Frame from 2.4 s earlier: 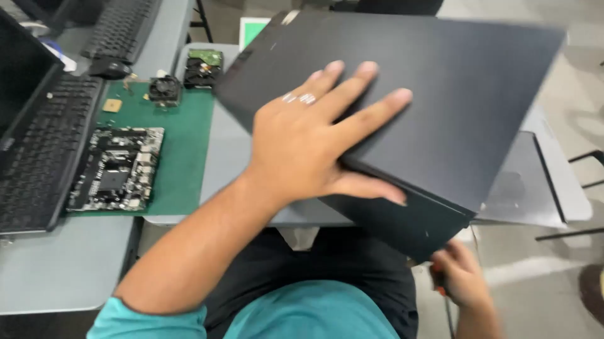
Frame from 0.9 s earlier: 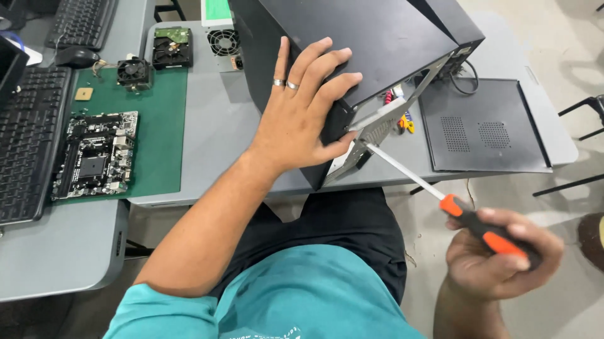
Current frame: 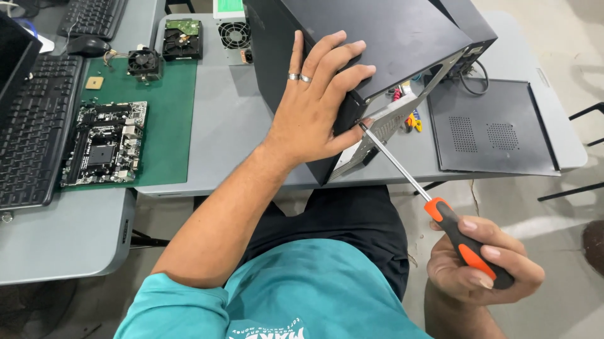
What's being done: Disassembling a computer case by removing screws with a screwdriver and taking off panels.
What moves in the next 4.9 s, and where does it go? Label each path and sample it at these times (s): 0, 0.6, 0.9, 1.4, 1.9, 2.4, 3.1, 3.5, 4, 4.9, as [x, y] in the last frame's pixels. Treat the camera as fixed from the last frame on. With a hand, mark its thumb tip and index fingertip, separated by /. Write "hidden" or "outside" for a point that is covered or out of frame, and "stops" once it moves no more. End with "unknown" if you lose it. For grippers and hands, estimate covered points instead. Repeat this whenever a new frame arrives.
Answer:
orange and black screwdriver: [442, 212] [435, 213] [431, 208] [428, 209] [417, 211] [430, 205] [427, 201] [432, 200] [481, 206] [373, 172]
left hand: [372, 118]/[371, 70] [370, 118]/[372, 71] [372, 114]/[370, 71] [371, 114]/[370, 71] [363, 108]/[364, 70] [363, 108]/[363, 65] [361, 107]/[362, 65] [362, 108]/[360, 66] [355, 114]/[348, 114] [351, 116]/[363, 91]
right hand: [486, 280]/[497, 253] [469, 276]/[486, 256] [469, 262]/[478, 233] [449, 258]/[499, 259] [429, 247]/[450, 256] [442, 262]/[504, 250] [451, 252]/[512, 257] [463, 225]/[450, 245] [504, 239]/[511, 246] [352, 174]/[353, 160]

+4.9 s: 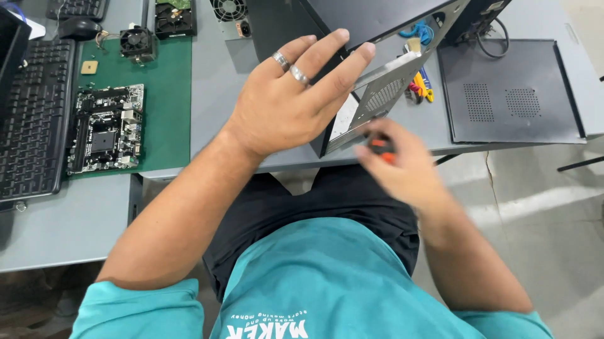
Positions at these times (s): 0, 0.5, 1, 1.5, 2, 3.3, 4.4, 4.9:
black computer case: [368, 45] [368, 45] [352, 47] [340, 54] [343, 44] stops
orange and black screwdriver: [381, 147] [342, 126] [319, 129] [284, 125] [280, 124] [318, 133] [343, 180] [375, 194]
plain black side panel: [274, 33] [274, 33] [272, 47] [251, 47] [254, 41] [254, 41] [242, 54] [79, 130]
left hand: [353, 83]/[366, 53] [340, 74]/[344, 66] [310, 74]/[295, 81] [271, 79]/[248, 82] [247, 67]/[237, 91] [76, 79]/[74, 85] [239, 122]/[215, 77] [37, 285]/[18, 293]
right hand: [359, 149]/[359, 135] [327, 118]/[337, 114] [303, 122]/[312, 107] [274, 123]/[284, 111] [269, 121]/[276, 104] [300, 125]/[314, 125] [325, 173]/[323, 166] [349, 190]/[327, 174]

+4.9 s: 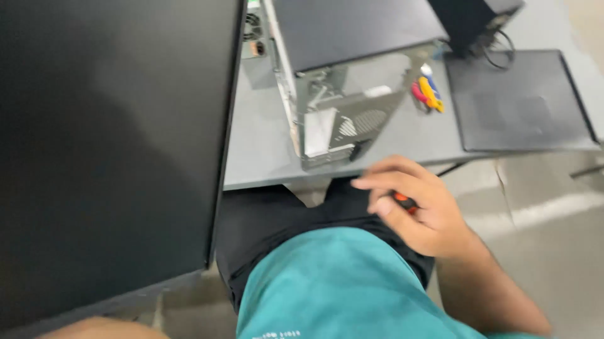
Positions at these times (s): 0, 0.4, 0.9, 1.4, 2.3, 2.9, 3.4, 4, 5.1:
black computer case: [349, 71] [349, 71] [349, 71] [349, 71] [354, 87] [332, 89] [367, 80] [386, 64] [386, 64]
orange and black screwdriver: [404, 202] [487, 204] [544, 206] [495, 213] [520, 206] [434, 191] [434, 197] [436, 198] [411, 199]
plain black side panel: [113, 146] [484, 112] outside [532, 122] [533, 113] [525, 115] stops
left hand: [71, 294]/[55, 302] [272, 52]/outside [299, 25]/[323, 49] [326, 61]/[317, 44] [316, 83]/[319, 41] [289, 96]/[251, 65] [325, 149]/[282, 109] [329, 161]/[326, 163] [193, 126]/[206, 128]
right hand: [380, 199]/[357, 184] [574, 177]/[570, 150] outside [528, 166]/[506, 178] [540, 159]/[523, 174] [444, 160]/[447, 141] [451, 163]/[452, 163] [445, 158]/[441, 156] [411, 167]/[410, 164]

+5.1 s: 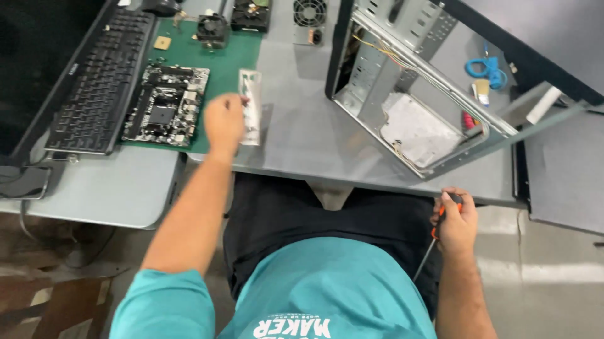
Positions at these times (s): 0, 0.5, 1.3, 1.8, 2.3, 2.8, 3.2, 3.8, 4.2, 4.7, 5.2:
black computer case: [444, 80] [444, 80] [462, 80] [454, 85] [429, 84] [416, 91] [402, 111] stops
orange and black screwdriver: [438, 226] [434, 223] [436, 227] [444, 232] [442, 229] [467, 214] [467, 232] [514, 170] [504, 171] [492, 170] [485, 173]
silver I/O shield plate: [250, 106] [224, 96] [250, 101] stops
left hand: [236, 98]/[247, 104] [254, 87]/[255, 88] [441, 40]/outside [431, 60]/outside [306, 77]/[285, 30] [302, 138]/[292, 116] [327, 193]/[330, 189] [438, 177]/[442, 172] [437, 174]/[434, 171] [433, 176]/[426, 168] [433, 177]/[432, 174]
right hand: [447, 193]/[446, 191] [440, 193]/[443, 190] [441, 195]/[437, 191] [444, 195]/[443, 187] [441, 185]/[439, 164] [476, 167]/[476, 164] [492, 202]/[478, 206] [552, 156]/[547, 158] [542, 161]/[534, 162] [514, 154]/[529, 165] [503, 180]/[519, 167]

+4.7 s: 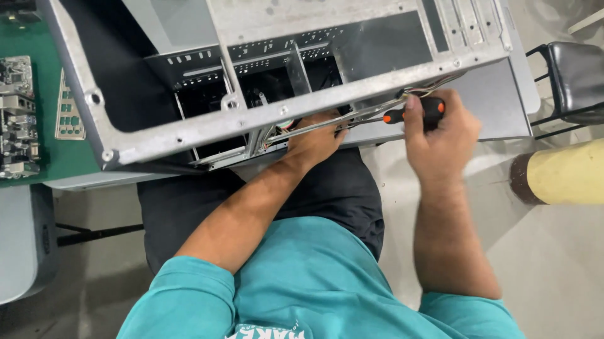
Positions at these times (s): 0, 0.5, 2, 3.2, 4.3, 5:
orange and black screwdriver: [394, 116] [390, 120] [374, 136] [351, 130] [351, 136] [448, 182]
left hand: [347, 129]/[339, 122] [347, 130]/[346, 126] [345, 132]/[345, 129] [346, 132]/[344, 130] [351, 131]/[346, 125] [347, 130]/[352, 124]
right hand: [411, 94]/[426, 102] [406, 124]/[418, 106] [368, 151]/[392, 120] [358, 123]/[382, 96] [398, 148]/[387, 149] [472, 205]/[470, 187]

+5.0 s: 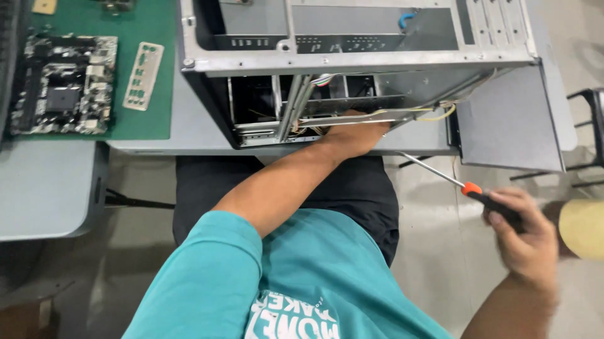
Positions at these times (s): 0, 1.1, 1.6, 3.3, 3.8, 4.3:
orange and black screwdriver: [471, 190] [410, 191] [412, 192] [370, 200] [368, 186] [365, 173]
silver I/O shield plate: [143, 76] [143, 76] [143, 76] [143, 76] [143, 76] [141, 93]
left hand: [377, 132]/[383, 128] [378, 137]/[382, 132] [389, 137]/[375, 136] [15, 40]/[14, 40] [111, 16]/[109, 24] [155, 51]/[155, 58]
right hand: [492, 214]/[493, 197] [422, 212]/[423, 199] [421, 210]/[423, 198] [377, 188]/[376, 193] unknown

